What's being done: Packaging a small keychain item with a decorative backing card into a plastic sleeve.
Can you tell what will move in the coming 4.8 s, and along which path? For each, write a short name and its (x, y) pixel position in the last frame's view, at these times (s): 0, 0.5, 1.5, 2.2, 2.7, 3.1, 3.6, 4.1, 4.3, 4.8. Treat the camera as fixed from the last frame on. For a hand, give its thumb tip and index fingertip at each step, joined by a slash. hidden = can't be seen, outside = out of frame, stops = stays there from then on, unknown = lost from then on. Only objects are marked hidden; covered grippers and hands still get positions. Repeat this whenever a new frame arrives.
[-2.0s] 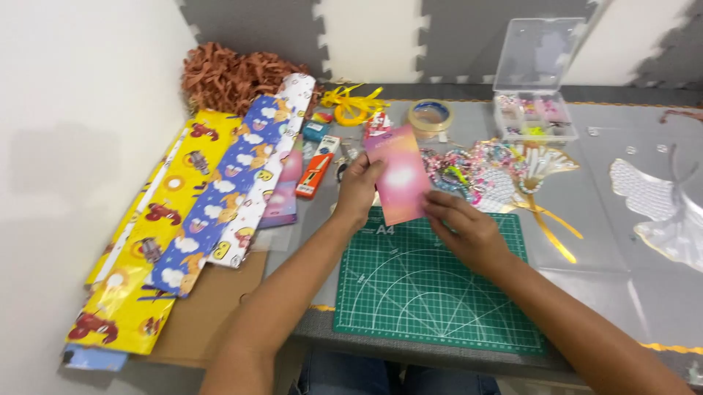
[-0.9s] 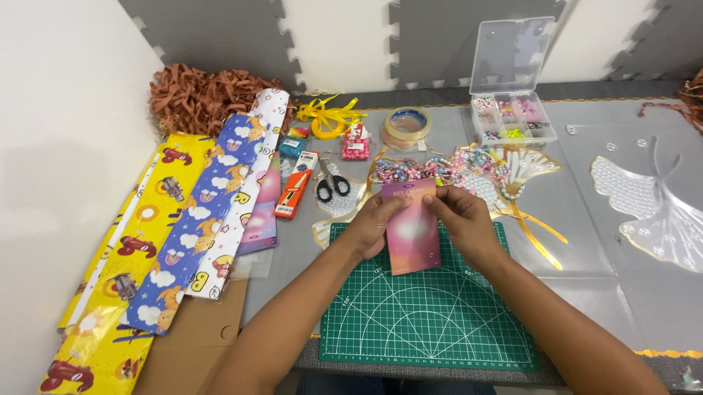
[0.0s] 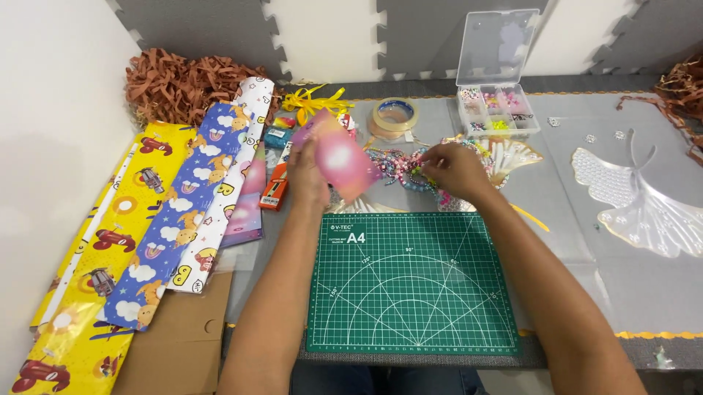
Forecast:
pink keychain backing card: (338, 159) (350, 165) (350, 176) (357, 162) (385, 182) (406, 191) (412, 184) (402, 202) (397, 202) (391, 205)
beaded keychain with neon strap: (423, 171) (432, 170) (406, 228) (409, 209) (420, 201) (432, 198) (421, 172) (414, 183) (412, 184) (411, 190)
left hand: (315, 137)/(311, 139) (330, 144)/(328, 146) (331, 152)/(334, 146) (340, 140)/(338, 137) (371, 159)/(373, 156) (391, 172)/(378, 141) (399, 175)/(398, 155) (402, 174)/(399, 171) (401, 175)/(397, 175) (400, 176)/(398, 181)
right hand: (425, 170)/(421, 160) (428, 157)/(428, 153) (429, 210)/(425, 203) (414, 180)/(408, 178) (431, 167)/(419, 156) (420, 170)/(422, 165) (424, 170)/(429, 149) (414, 180)/(410, 170) (412, 184)/(409, 173) (407, 188)/(410, 181)

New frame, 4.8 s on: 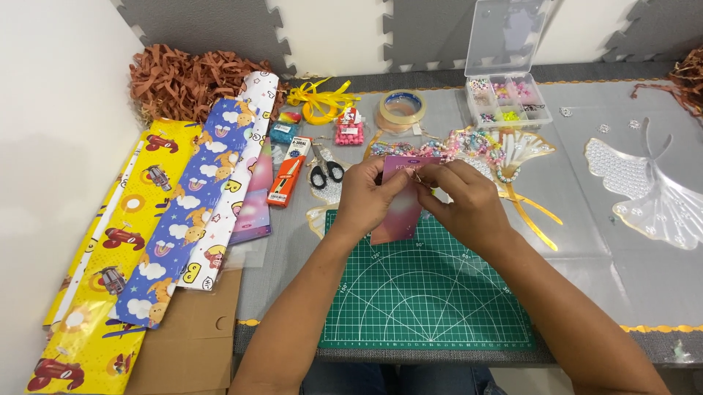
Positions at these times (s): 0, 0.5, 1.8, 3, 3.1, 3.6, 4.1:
pink keychain backing card: (401, 200) (402, 199) (430, 169) (448, 155) (447, 155) (450, 158) (454, 159)
beaded keychain with neon strap: (422, 184) (426, 208) (431, 201) (429, 188) (426, 196) (424, 204) (430, 204)
left hand: (410, 170)/(408, 176) (412, 171)/(412, 175) (412, 172)/(417, 171) (421, 176)/(420, 171) (420, 175)/(419, 171) (418, 171)/(417, 162) (417, 173)/(420, 162)
right hand: (417, 182)/(420, 176) (420, 183)/(426, 175) (429, 174)/(437, 170) stops

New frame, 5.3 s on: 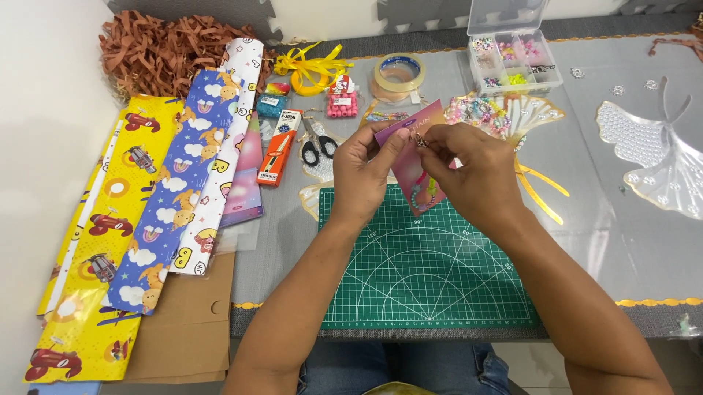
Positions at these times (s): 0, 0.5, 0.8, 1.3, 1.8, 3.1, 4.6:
pink keychain backing card: (417, 157) (417, 157) (413, 156) (397, 149) (412, 163) (437, 159) (405, 198)
beaded keychain with neon strap: (424, 184) (422, 182) (417, 182) (393, 171) (402, 186) (434, 184) (398, 218)
left hand: (406, 131)/(406, 125) (410, 135)/(405, 126) (407, 134)/(404, 125) (389, 123)/(390, 115) (411, 143)/(407, 126) (427, 192)/(417, 172) (390, 234)/(365, 195)
right hand: (425, 147)/(426, 141) (415, 150)/(423, 143) (413, 154)/(421, 143) (409, 151)/(436, 123) (404, 151)/(407, 138) (420, 140)/(430, 129) (410, 165)/(415, 147)

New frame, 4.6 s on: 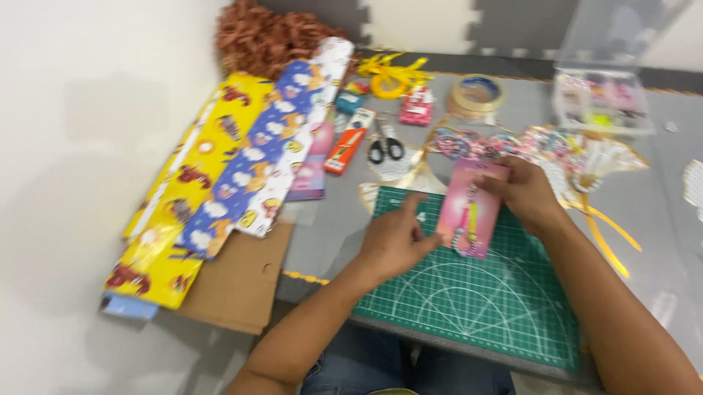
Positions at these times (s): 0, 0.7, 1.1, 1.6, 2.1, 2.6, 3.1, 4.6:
clear plastic sleeve: hidden hidden hidden (288, 206) (278, 203) (265, 204) (244, 203) (461, 207)
left hand: (441, 241)/(424, 200) (304, 224)/(297, 207) (293, 212)/(293, 203) (280, 202)/(286, 197) (267, 197)/(276, 188) (248, 194)/(257, 189) (208, 196)/(218, 184) (448, 176)/(455, 165)
right hand: (472, 181)/(480, 166) (446, 189)/(447, 172) (411, 207)/(406, 197) (412, 211)/(407, 201) (388, 231)/(379, 219) (299, 182)/(296, 182) (313, 180)/(308, 173) (485, 196)/(478, 196)

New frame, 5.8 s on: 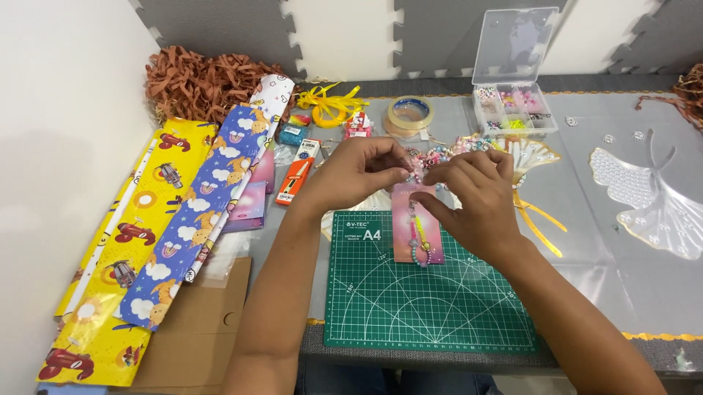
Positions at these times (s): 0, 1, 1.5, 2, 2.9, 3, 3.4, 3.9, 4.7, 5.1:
pink keychain backing card: (416, 224) (416, 224) (416, 224) (416, 224) (416, 224) (416, 224) (416, 225) (418, 215) (431, 220) (444, 215)
beaded keychain with neon strap: (418, 230) (418, 230) (418, 230) (418, 230) (418, 230) (418, 230) (417, 232) (414, 225) (423, 228) (433, 226)
clear plastic sleeve: (415, 189) (401, 179) (415, 175) (392, 217) (350, 205) (346, 202) (351, 206) (350, 209) stops
left hand: (406, 174)/(411, 169) (394, 164)/(399, 159) (416, 172)/(411, 117) (400, 230)/(400, 194) (365, 195)/(364, 174) (360, 195)/(358, 174) (365, 201)/(365, 180) (367, 207)/(367, 185) (368, 210)/(369, 187) (371, 213)/(372, 191)
right hand: (417, 188)/(426, 182) (392, 195)/(402, 188) (419, 186)/(422, 182) (410, 209)/(409, 203) (440, 184)/(443, 177) (436, 199)/(439, 191) (425, 194)/(435, 182) (449, 188)/(450, 185) (445, 194)/(448, 194) (462, 198)/(460, 185)

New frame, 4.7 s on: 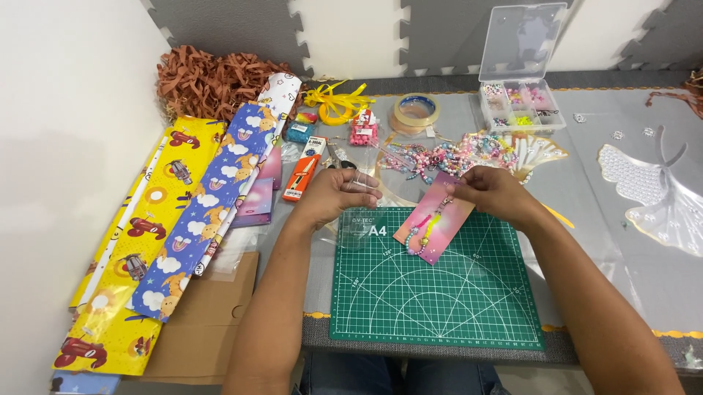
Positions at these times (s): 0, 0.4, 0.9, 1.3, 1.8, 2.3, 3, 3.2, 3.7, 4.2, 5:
pink keychain backing card: (436, 217) (450, 213) (480, 152) (473, 148) (481, 137) (484, 123) (451, 124) (451, 126) (444, 144) (451, 140) (422, 157)
beaded keychain with neon strap: (428, 225) (438, 223) (467, 169) (478, 176) (460, 155) (458, 154) (416, 154) (418, 155) (419, 173) (421, 170) (396, 185)
clear plastic sleeve: (358, 206) (359, 208) (369, 216) (372, 221) (369, 222) (368, 223) (375, 230) (374, 229) (373, 232) (374, 231) (381, 236)
left hand: (374, 206)/(375, 184) (377, 209)/(378, 188) (391, 220)/(394, 202) (395, 224)/(399, 209) (391, 222)/(396, 205) (391, 221)/(398, 205) (395, 220)/(406, 205) (393, 216)/(403, 201) (392, 220)/(405, 203) (391, 216)/(408, 191) (395, 217)/(407, 191)
right hand: (451, 191)/(454, 192) (467, 195)/(466, 182) (513, 144)/(522, 137) (505, 141)/(519, 131) (505, 118)/(511, 98) (530, 110)/(523, 116) (490, 109)/(484, 110) (490, 109)/(486, 104) (480, 122)/(480, 126) (487, 113)/(486, 122) (450, 130)/(446, 130)

